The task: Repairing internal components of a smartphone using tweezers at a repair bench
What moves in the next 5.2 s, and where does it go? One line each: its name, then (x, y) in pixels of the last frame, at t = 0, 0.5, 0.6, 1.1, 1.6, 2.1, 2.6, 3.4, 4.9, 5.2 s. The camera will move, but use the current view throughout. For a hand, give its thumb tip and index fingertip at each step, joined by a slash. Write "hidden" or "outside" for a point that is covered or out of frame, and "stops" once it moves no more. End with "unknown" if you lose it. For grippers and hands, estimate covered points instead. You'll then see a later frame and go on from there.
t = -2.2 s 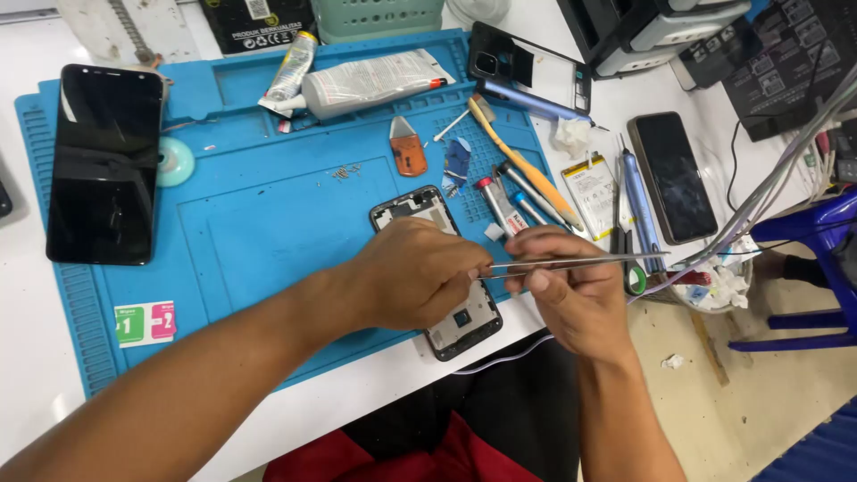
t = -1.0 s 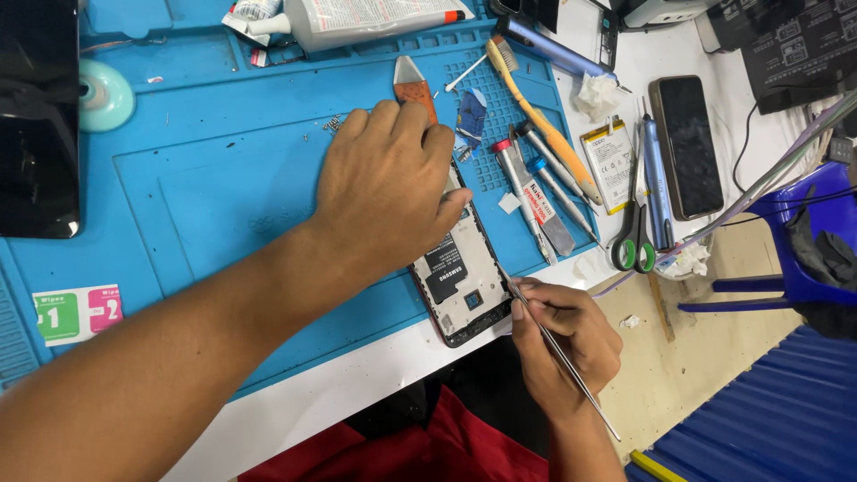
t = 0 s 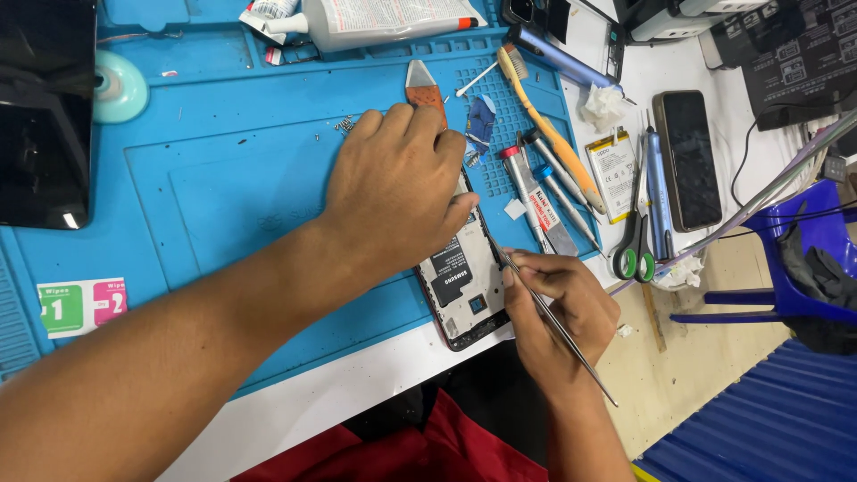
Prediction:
metal tweezers: (557, 325) (571, 356) (567, 356) (542, 365) (565, 353) (556, 347) (557, 316) (552, 311) (534, 253) (529, 241)
left hand: (477, 195)/(447, 154) (479, 196)/(447, 154) (479, 197)/(448, 155) (480, 197)/(449, 154) (476, 193)/(458, 166) (479, 206)/(474, 186) (465, 181)/(452, 142) (469, 179)/(451, 145) (446, 164)/(447, 160) (456, 178)/(449, 160)
right hand: (512, 271)/(524, 286) (522, 301)/(540, 321) (520, 303)/(538, 324) (510, 303)/(525, 324) (525, 301)/(543, 321) (512, 292)/(531, 309) (507, 263)/(521, 277) (504, 255)/(520, 270) (487, 204)/(493, 207) (476, 187)/(484, 195)

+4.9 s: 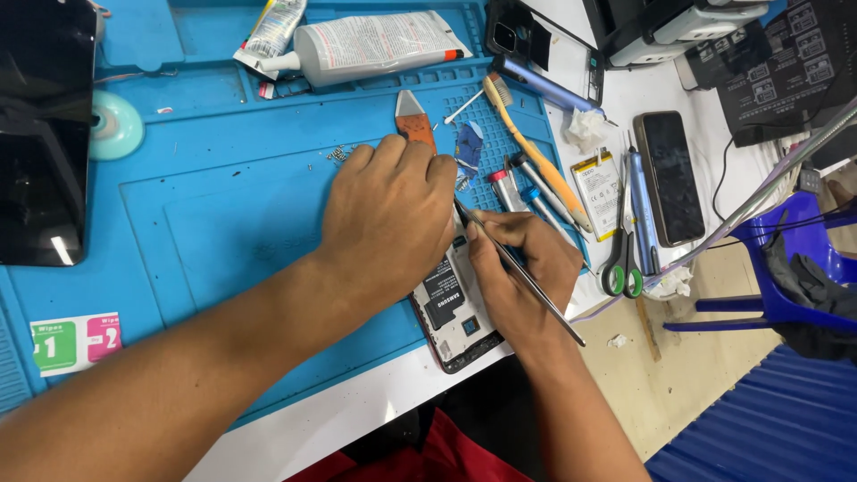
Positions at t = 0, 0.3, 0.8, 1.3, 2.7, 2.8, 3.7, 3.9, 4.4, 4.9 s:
metal tweezers: (522, 274) (517, 263) (526, 259) (538, 269) (595, 343) (582, 348) (507, 431) (495, 439) (574, 401) (564, 361)
opened smartphone with exposed battery: (441, 284) (439, 285) (440, 286) (447, 279) (450, 265) (448, 263) (416, 299) (419, 296) (400, 267) (394, 265)
left hand: (436, 190)/(436, 186) (446, 202)/(438, 185) (443, 196)/(435, 180) (434, 180)/(444, 202) (454, 340)/(407, 335) (454, 340)/(414, 331) (479, 309)/(398, 280) (473, 324)/(407, 259) (444, 295)/(412, 236) (475, 284)/(432, 213)
right hand: (476, 228)/(482, 230) (464, 212)/(472, 219) (476, 212)/(492, 221) (489, 222)/(504, 229) (558, 278)/(556, 261) (549, 289)/(542, 274) (489, 427)/(485, 417) (471, 440)/(471, 430) (549, 367)/(539, 353) (515, 299)/(521, 300)

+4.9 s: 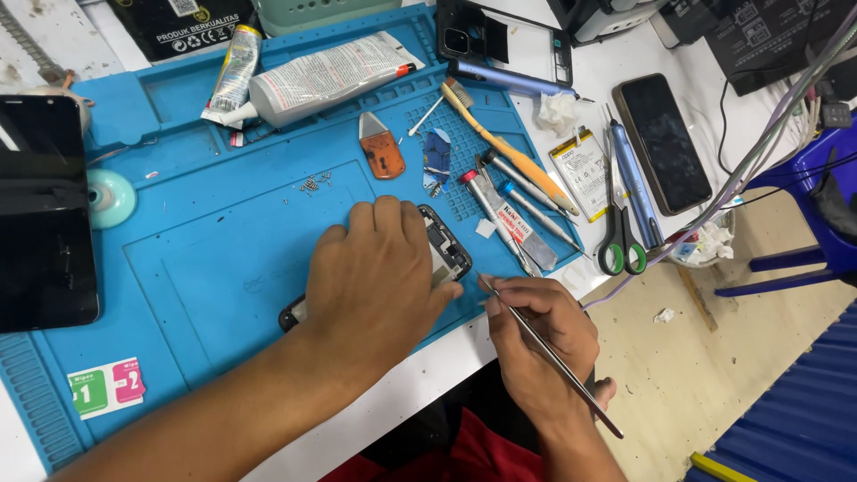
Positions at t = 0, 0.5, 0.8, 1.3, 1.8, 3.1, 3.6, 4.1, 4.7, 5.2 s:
metal tweezers: (552, 356) (540, 354) (523, 361) (515, 360) (527, 345) (536, 349) (530, 346) (539, 346) (527, 336) (538, 340)
left hand: (462, 289)/(406, 227) (462, 289)/(410, 217) (462, 289)/(412, 216) (458, 296)/(418, 233) (458, 290)/(415, 233) (452, 304)/(453, 234) (454, 307)/(453, 235) (456, 307)/(458, 231) (454, 304)/(464, 234) (449, 247)/(452, 265)
right hand: (496, 300)/(502, 300) (487, 291)/(495, 302) (481, 296)/(491, 305) (477, 297)/(487, 310) (480, 285)/(492, 294) (485, 292)/(497, 302) (481, 290)/(492, 303) (488, 291)/(501, 298) (476, 281)/(487, 289) (483, 285)/(496, 289)

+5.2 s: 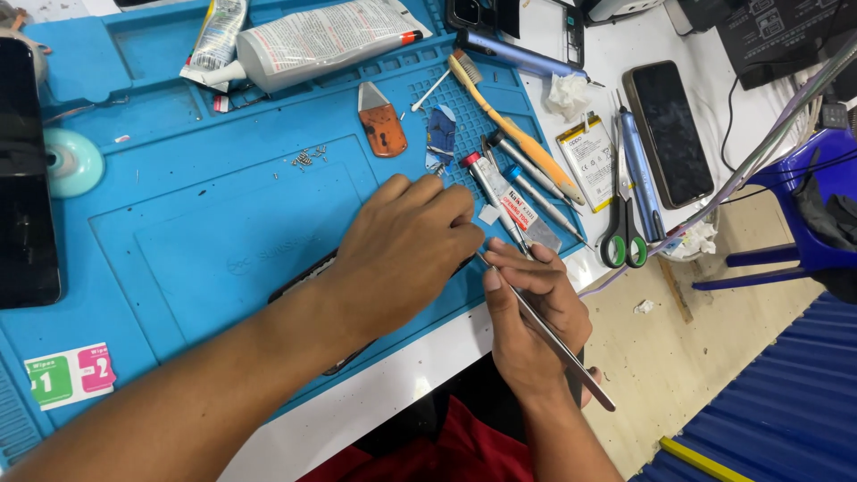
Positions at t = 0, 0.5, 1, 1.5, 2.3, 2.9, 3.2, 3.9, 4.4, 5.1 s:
left hand: (455, 232)/(457, 251) (445, 222)/(457, 230) (454, 229)/(453, 235) (443, 229)/(449, 239) (462, 244)/(463, 240) (461, 229)/(469, 238) (456, 227)/(456, 240) (458, 227)/(460, 234) (453, 224)/(458, 237) (446, 225)/(453, 240)
right hand: (490, 273)/(503, 278) (489, 275)/(501, 278) (480, 266)/(493, 272) (482, 272)/(494, 278) (491, 270)/(503, 273) (494, 273)/(508, 275) (489, 270)/(503, 275) (489, 272)/(501, 277) (480, 268)/(489, 267) (485, 269)/(497, 273)

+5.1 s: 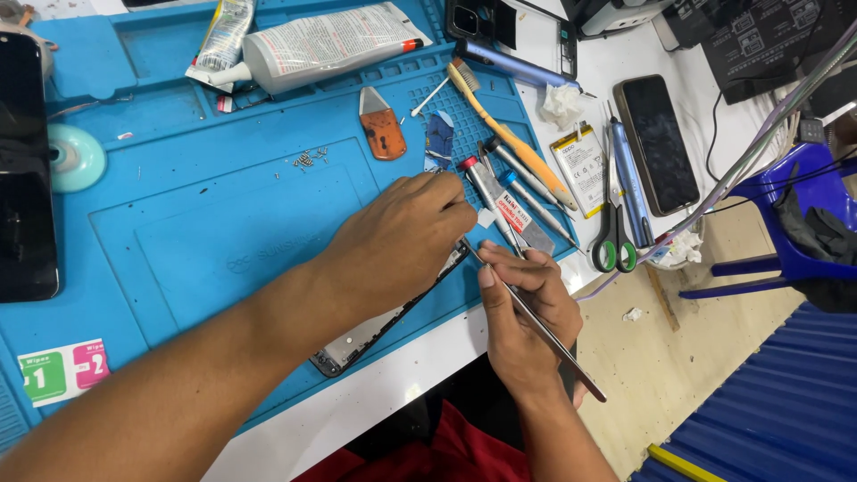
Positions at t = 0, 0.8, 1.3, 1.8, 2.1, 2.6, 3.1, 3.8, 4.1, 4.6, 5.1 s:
metal tweezers: (537, 323) (534, 326) (535, 322) (538, 322) (533, 323) (530, 322) (554, 315) (540, 310) (544, 308) (546, 306) (552, 306)

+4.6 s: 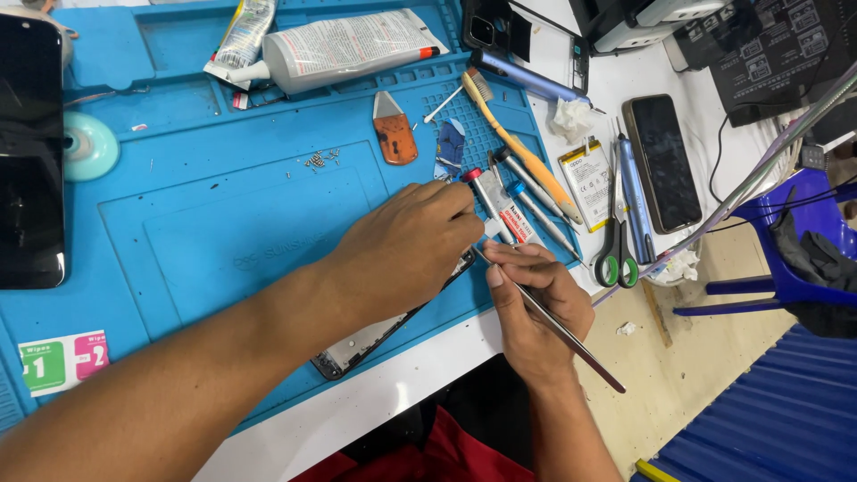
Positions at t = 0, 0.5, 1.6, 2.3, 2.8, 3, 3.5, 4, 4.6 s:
left hand: (456, 239)/(464, 250) (464, 239)/(469, 255) (481, 229)/(467, 239) (458, 225)/(468, 235) stops

